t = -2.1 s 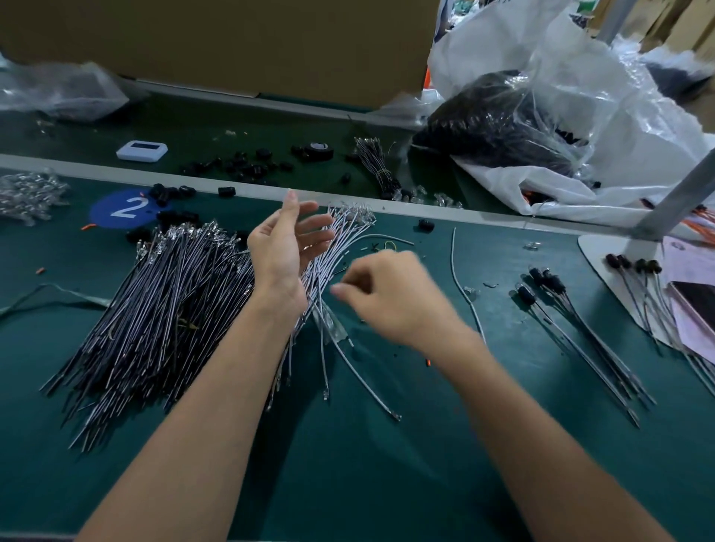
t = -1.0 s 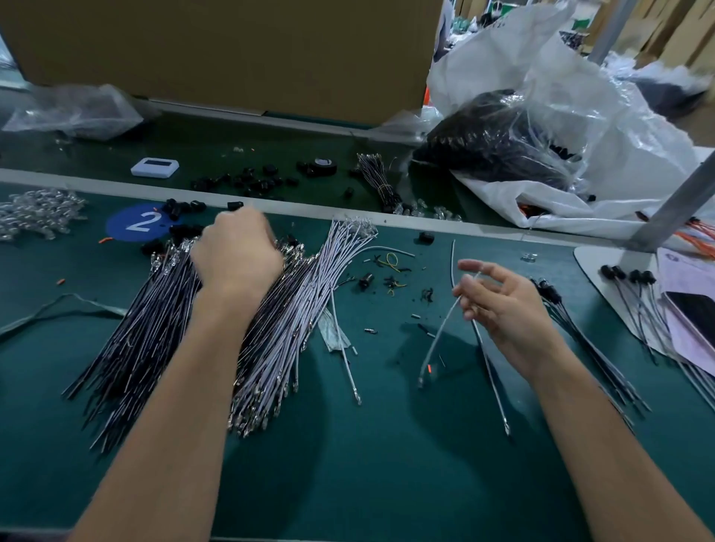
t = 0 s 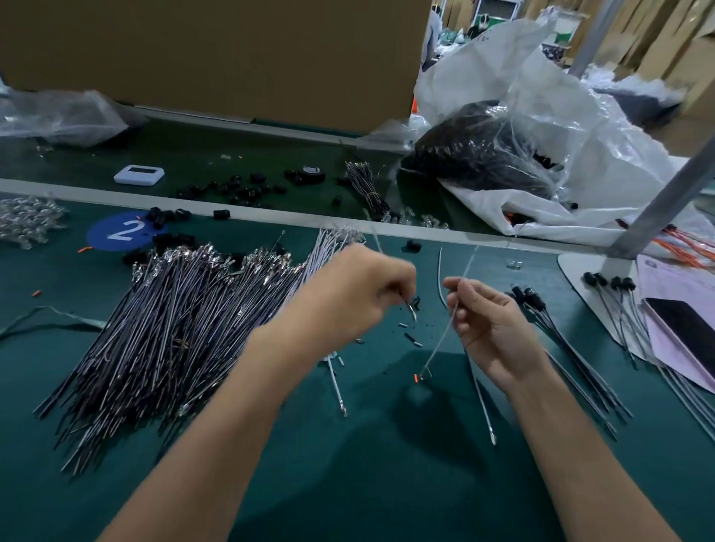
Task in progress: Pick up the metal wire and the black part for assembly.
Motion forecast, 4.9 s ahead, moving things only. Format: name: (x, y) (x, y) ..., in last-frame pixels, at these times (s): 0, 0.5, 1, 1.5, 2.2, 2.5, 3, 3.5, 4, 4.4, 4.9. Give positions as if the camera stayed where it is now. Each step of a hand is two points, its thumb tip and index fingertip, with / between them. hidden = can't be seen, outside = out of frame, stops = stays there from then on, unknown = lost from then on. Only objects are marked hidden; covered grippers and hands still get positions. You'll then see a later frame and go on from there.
white wire with metal terminal: (451, 316) (444, 300) (464, 306) (450, 300) (447, 301) (444, 301) (443, 300) (452, 296) (449, 299) (444, 298) (438, 298)
black wire with metal terminal: (393, 274) (440, 311) (453, 305) (442, 298) (439, 299) (437, 301) (436, 302) (446, 312) (447, 316) (446, 312) (443, 310)
black plastic socket: (353, 291) (353, 291) (363, 285) (373, 279) (385, 284) (391, 284) (411, 291) (395, 275) (400, 279) (403, 281) (412, 289)
left hand: (391, 297)/(406, 301) (436, 351)/(449, 361) (392, 281)/(388, 276) (365, 274)/(377, 269) (379, 288)/(388, 277) (387, 289)/(393, 271) (409, 296)/(409, 281) (388, 279)/(389, 266) (393, 283)/(392, 271) (398, 286)/(396, 271) (404, 292)/(403, 280)
right hand: (456, 287)/(442, 283) (435, 286)/(423, 294) (453, 283)/(446, 282) (428, 292)/(431, 293) (428, 293)/(432, 294) (426, 295)/(429, 296) (425, 295)/(424, 298) (436, 293)/(438, 280) (435, 295)/(433, 287) (435, 296)/(434, 289) (428, 294)/(427, 292)

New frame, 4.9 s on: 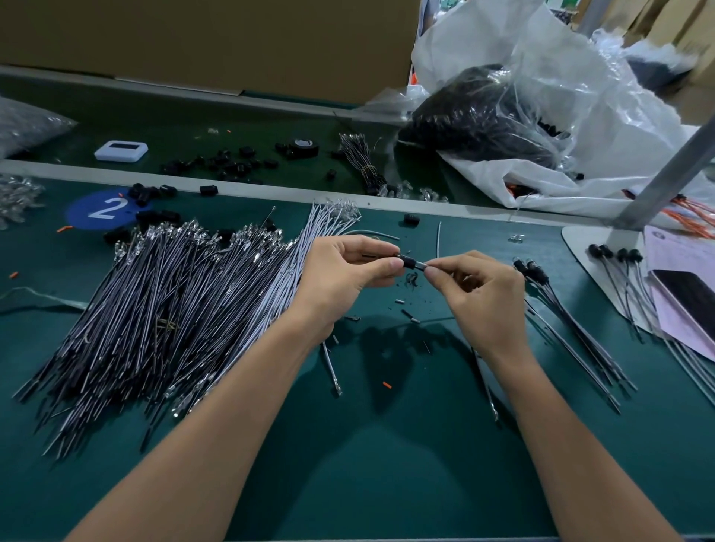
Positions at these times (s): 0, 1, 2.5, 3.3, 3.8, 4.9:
white wire with metal terminal: (436, 272) (436, 283) (423, 319) stops
black wire with metal terminal: (441, 285) (439, 290) (432, 316) (430, 316) (434, 314) (436, 315)
black plastic socket: (408, 263) (416, 275) (406, 248) (402, 258) (408, 257) (403, 260)
left hand: (400, 267)/(399, 253) (405, 271)/(409, 266) (407, 254)/(408, 245) (390, 229)/(393, 229) (396, 238)/(397, 232) (395, 237)/(399, 234)
right hand: (425, 268)/(424, 266) (407, 284)/(414, 273) (408, 277)/(399, 279) (407, 277)/(398, 280) (411, 276)/(405, 275) (406, 279)/(401, 276)

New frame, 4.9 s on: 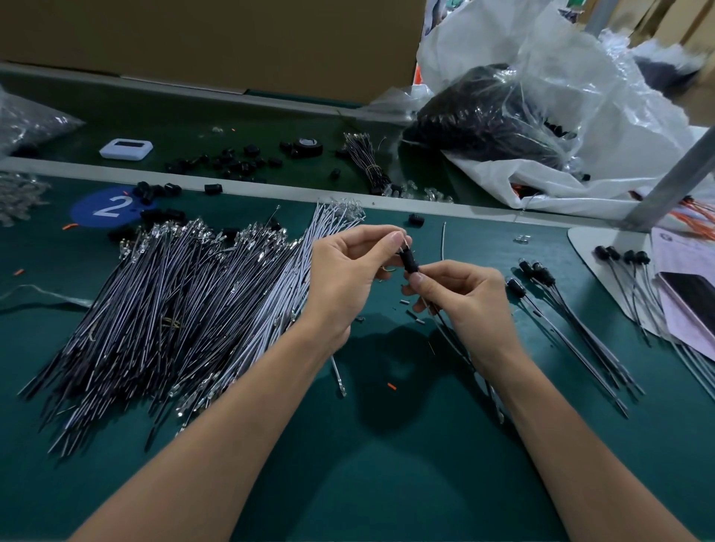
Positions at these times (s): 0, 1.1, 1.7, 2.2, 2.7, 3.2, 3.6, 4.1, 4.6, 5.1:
white wire with metal terminal: (433, 318) (432, 292) (425, 286) (361, 347) (333, 334) (331, 334) (328, 327) (329, 340) stops
black wire with metal terminal: (441, 316) (435, 294) (428, 289) (358, 345) (332, 327) (331, 325) (325, 325) (333, 332) (332, 334) (331, 338)
black plastic socket: (408, 260) (422, 241) (417, 232) (392, 270) (386, 263) (387, 260) (383, 255) (399, 268) (406, 273) (412, 276)
small clear bulb: hidden hidden hidden hidden hidden hidden (403, 183) (409, 263) (414, 272) (418, 277)
left hand: (400, 238)/(405, 234) (433, 262)/(436, 233) (425, 252)/(429, 238) (402, 277)/(402, 280) (392, 273)/(397, 269) (391, 272)/(396, 270) (387, 267)/(392, 259) (396, 280)/(404, 268) (401, 284)/(402, 274) (405, 285)/(410, 275)
right hand: (411, 280)/(406, 276) (413, 267)/(414, 276) (406, 276)/(405, 281) (426, 203)/(414, 217) (406, 185)/(408, 190) (412, 190)/(411, 188) (410, 179)/(402, 177) (414, 263)/(406, 259) (416, 273)/(415, 271) (416, 280)/(417, 277)

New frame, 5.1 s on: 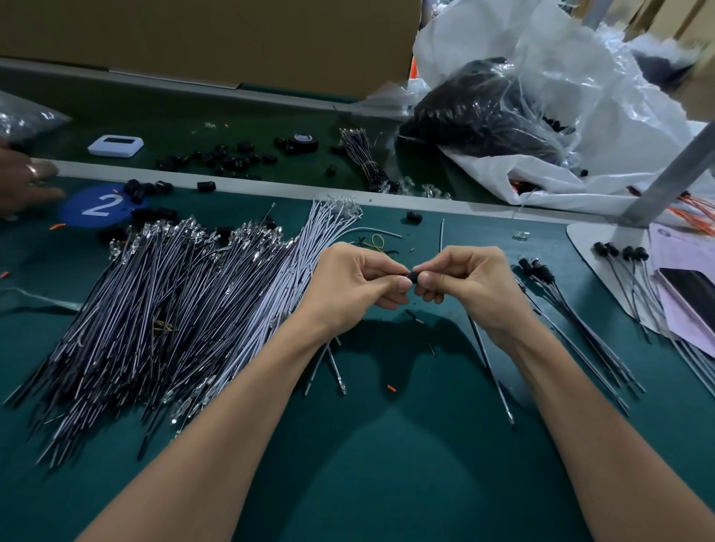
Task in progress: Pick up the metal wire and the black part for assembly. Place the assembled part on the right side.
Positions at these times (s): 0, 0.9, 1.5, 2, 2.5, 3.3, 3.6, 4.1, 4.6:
white wire with metal terminal: (326, 346) (580, 288) (581, 339) hidden hidden (584, 328) (584, 328) hidden hidden
black wire with metal terminal: (330, 341) (582, 288) (584, 339) hidden hidden (589, 328) (589, 328) hidden hidden
black plastic socket: (412, 276) (570, 206) (534, 287) hidden hidden (540, 270) (540, 270) hidden hidden
white wire with metal terminal: (335, 368) (335, 368) (335, 368) (335, 368) (335, 368) (336, 298) (354, 333) (390, 257) (393, 251)
left hand: (404, 285)/(409, 274) (367, 210)/(391, 234) (365, 211)/(388, 238) (364, 209)/(386, 237) (350, 208)/(370, 231) (274, 216)/(263, 204) (285, 217)/(280, 207) (275, 229)/(265, 219) (245, 272)/(236, 265)
right hand: (415, 279)/(416, 276) (577, 194)/(552, 193) (526, 309)/(531, 277) (535, 282)/(522, 247) (477, 256)/(458, 247) (338, 303)/(348, 312) (325, 294)/(343, 297) (386, 255)/(386, 252) (391, 248)/(387, 246)

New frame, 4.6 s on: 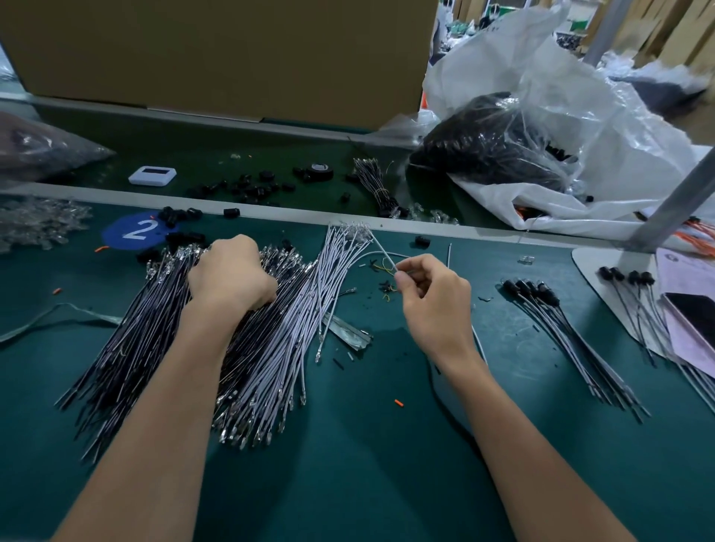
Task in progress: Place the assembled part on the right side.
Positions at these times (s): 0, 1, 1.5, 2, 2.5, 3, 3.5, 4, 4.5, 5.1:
white wire with metal terminal: (400, 274) (410, 254) (399, 260) (402, 257) (409, 258) (413, 260) (410, 261) (407, 259) (421, 255) (420, 254)
black wire with metal terminal: hidden (395, 267) (390, 262) (393, 257) (393, 261) (409, 261) (407, 265) (404, 263) (418, 258) (418, 258)
handful of black plastic sockets: (179, 241) (179, 241) (179, 241) (179, 241) (179, 241) (179, 241) (186, 247) (209, 232) (361, 257) (380, 299)
handful of black plastic sockets: (179, 216) (179, 216) (179, 216) (179, 216) (179, 216) (179, 216) (179, 216) (179, 216) (179, 216) (211, 222)
left hand: (265, 292)/(257, 285) (398, 265)/(398, 263) (382, 254)/(385, 241) (397, 257)/(399, 252) (394, 253)/(395, 252) (395, 253)/(391, 242) (223, 233)/(177, 219) (227, 230)/(224, 229) (367, 266)/(376, 260) (229, 207)/(188, 191)
right hand: (400, 271)/(395, 269) (407, 258)/(403, 259) (401, 260)/(396, 263) (404, 262)/(401, 263) (409, 259)/(405, 262) (417, 262)/(411, 265) (412, 264)/(407, 267) (408, 265)/(404, 268) (425, 258)/(418, 262) (425, 258)/(419, 260)

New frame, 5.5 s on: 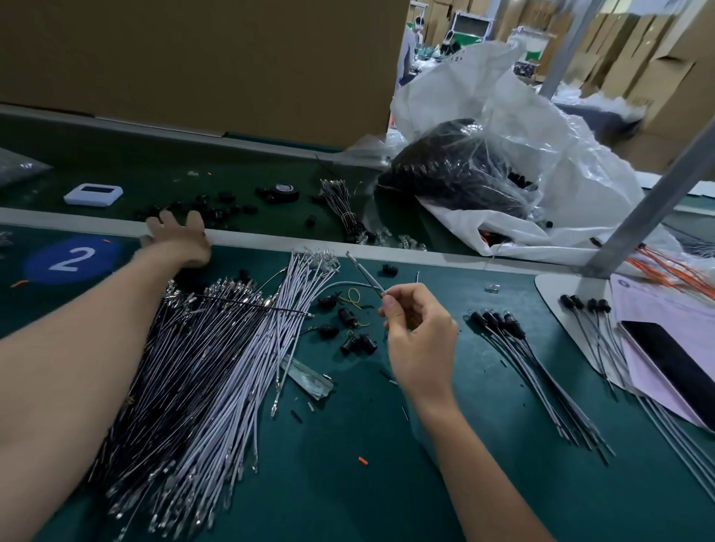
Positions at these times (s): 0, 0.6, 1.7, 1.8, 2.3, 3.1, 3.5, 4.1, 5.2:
white wire with metal terminal: (383, 294) (392, 290) (386, 291) (385, 292) (380, 292) (367, 299) (380, 296) (401, 290) (399, 287)
black wire with metal terminal: (381, 295) (390, 292) (384, 293) (383, 294) (378, 294) (365, 301) (378, 298) (399, 292) (395, 290)
handful of black plastic sockets: (179, 253) (336, 312) (338, 322) (338, 322) (338, 322) (338, 322) (338, 322) hidden hidden
handful of black plastic sockets: (203, 209) (203, 209) (203, 209) (203, 209) (203, 209) (213, 210) (235, 194) (323, 321) (329, 312)
left hand: (204, 241)/(192, 231) (366, 276)/(347, 276) (198, 274)/(196, 260) (198, 297)/(193, 285) (206, 208)/(154, 193) (231, 194)/(222, 207) (257, 178)/(249, 198) (346, 285)/(348, 287) (370, 355)/(384, 329)
right hand: (387, 297)/(382, 301) (395, 294)/(390, 297) (390, 294)/(384, 297) (389, 294)/(383, 298) (384, 297)/(379, 302) (369, 305)/(365, 303) (380, 302)/(375, 302) (403, 292)/(397, 294) (402, 290)/(397, 294)

